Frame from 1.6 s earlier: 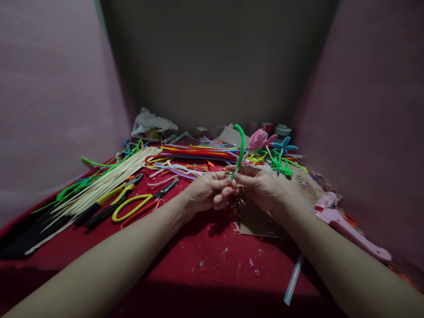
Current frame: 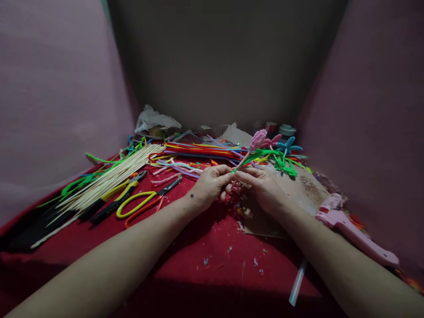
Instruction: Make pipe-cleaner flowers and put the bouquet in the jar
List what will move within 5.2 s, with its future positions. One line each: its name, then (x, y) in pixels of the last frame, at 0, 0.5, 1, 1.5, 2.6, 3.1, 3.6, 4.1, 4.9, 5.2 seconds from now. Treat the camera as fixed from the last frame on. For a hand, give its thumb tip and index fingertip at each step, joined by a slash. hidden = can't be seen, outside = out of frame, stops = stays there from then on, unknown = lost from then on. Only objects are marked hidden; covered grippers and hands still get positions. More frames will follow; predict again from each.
left hand: (239, 174)/(236, 180) (241, 176)/(243, 181) (233, 180)/(233, 183) (232, 176)/(229, 183) (238, 175)/(236, 181) (239, 173)/(239, 183) (236, 183)/(234, 187) (235, 183)/(232, 187) (234, 183)/(233, 187) (233, 180)/(234, 186)
right hand: (237, 175)/(233, 177) (238, 176)/(233, 172) (237, 176)/(235, 179) (240, 173)/(237, 174) (238, 176)/(234, 177) (239, 174)/(236, 179) (239, 172)/(238, 180) (238, 172)/(238, 181) (236, 170)/(241, 182) (237, 171)/(235, 179)

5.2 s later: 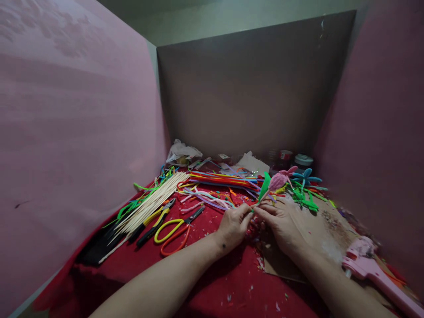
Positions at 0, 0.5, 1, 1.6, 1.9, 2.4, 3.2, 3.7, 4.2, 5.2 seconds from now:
pink pipe-cleaner tulip with green leaf: (264, 195) (263, 194) (266, 194) (268, 195) (268, 194) (268, 195) (263, 190) (263, 190) (253, 196) (251, 199)
left hand: (252, 214)/(253, 220) (256, 210)/(255, 218) (257, 214)/(260, 222) (249, 203)/(246, 199) (245, 200)/(245, 199) (257, 211)/(253, 213) (255, 209)/(255, 217) (257, 206)/(253, 215) (259, 211)/(249, 216) (255, 212)/(250, 221)
right hand: (255, 208)/(254, 214) (255, 210)/(255, 215) (256, 210)/(252, 209) (257, 206)/(257, 207) (257, 207)/(257, 213) (258, 207)/(257, 211) (255, 209)/(256, 217) (257, 209)/(259, 218) (252, 221)/(250, 226) (252, 227)/(252, 234)

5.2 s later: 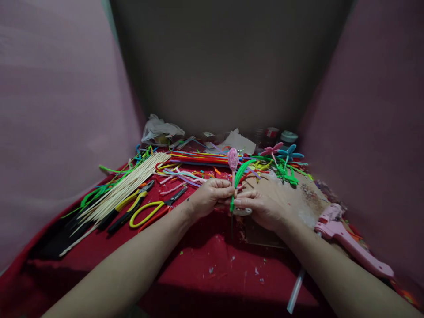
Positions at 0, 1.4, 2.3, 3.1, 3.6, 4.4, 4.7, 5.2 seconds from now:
left hand: (238, 190)/(233, 199) (243, 193)/(240, 196) (241, 185)/(238, 190) (242, 188)/(241, 195) (243, 192)/(237, 202) (241, 187)/(237, 194) (243, 189)/(235, 197) (244, 191)/(238, 201)
right hand: (235, 205)/(234, 212) (233, 201)/(229, 206) (239, 200)/(241, 208) (235, 198)/(234, 210) (234, 201)/(240, 214) (238, 199)/(236, 208) (242, 200)/(235, 208) (236, 196)/(233, 205)

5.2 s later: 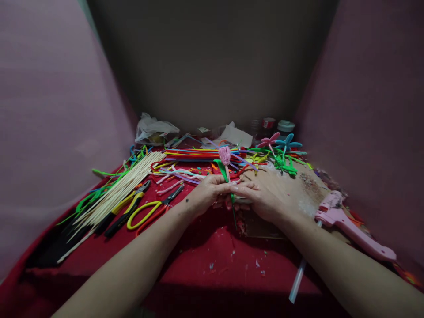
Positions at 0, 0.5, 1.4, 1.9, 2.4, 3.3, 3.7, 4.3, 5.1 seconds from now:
pink pipe-cleaner tulip with green leaf: (227, 172) (226, 173) (227, 173) (228, 172) (227, 170) (223, 168) (223, 169) (223, 169) (234, 163)
left hand: (239, 185)/(235, 195) (237, 185)/(232, 195) (238, 184)/(236, 191) (236, 185)/(234, 194) (236, 183)/(233, 191) (238, 182)/(232, 188) (237, 184)/(230, 192) (234, 185)/(233, 189) (232, 178)/(232, 181)
right hand: (232, 191)/(229, 200) (234, 192)/(234, 202) (233, 187)/(233, 199) (232, 193)/(231, 203) (234, 198)/(232, 202) (232, 189)/(235, 197) (231, 191)/(235, 204) (232, 201)/(233, 208) (237, 185)/(244, 193)

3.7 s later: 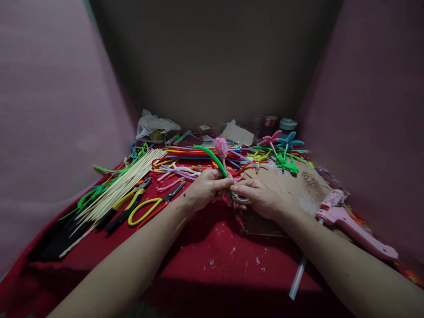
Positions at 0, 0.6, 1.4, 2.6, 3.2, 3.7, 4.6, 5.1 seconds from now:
pink pipe-cleaner tulip with green leaf: (224, 166) (224, 166) (235, 160) (222, 165) (227, 167) (229, 162) (227, 169) (230, 167)
left hand: (238, 181)/(231, 189) (235, 182)/(234, 186) (234, 175)/(233, 178) (240, 180)/(235, 184) (237, 182)/(238, 180) (238, 179)/(229, 183) (233, 178)/(235, 176) (235, 182)/(238, 180)
right hand: (232, 189)/(235, 201) (233, 198)/(234, 205) (238, 182)/(245, 191) (235, 189)/(233, 198) (237, 195)/(230, 200) (231, 188)/(236, 198) (233, 184)/(235, 199) (233, 189)/(235, 198)

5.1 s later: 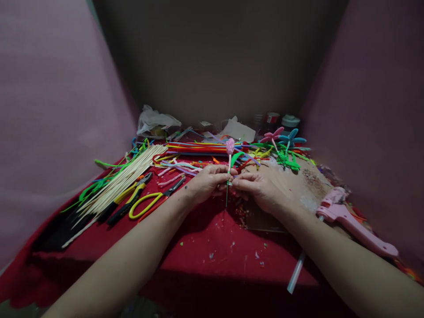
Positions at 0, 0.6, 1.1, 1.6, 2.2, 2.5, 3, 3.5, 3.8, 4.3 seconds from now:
pink pipe-cleaner tulip with green leaf: (231, 163) (232, 169) (226, 180) (224, 181) (223, 181) (225, 180) (231, 174) (225, 177) stops
scissors with red and yellow handles: (158, 200) (158, 200) (162, 200) (155, 212) (198, 248) (202, 244) (211, 243) (214, 240) (208, 246) (215, 246)
left hand: (236, 177)/(238, 176) (237, 185)/(237, 186) (177, 197)/(179, 193) (147, 223)/(153, 211) (210, 254)/(229, 236) (213, 247)/(230, 235) (226, 246)/(230, 241) (229, 249)/(230, 256) (225, 250)/(233, 254) (234, 248)/(241, 260)
right hand: (233, 184)/(235, 193) (232, 189)/(235, 196) (231, 193)/(238, 200) (229, 194)/(234, 201) (229, 191)/(235, 198) (231, 190)/(235, 197) (230, 189)/(237, 199) (232, 186)/(243, 198) stops

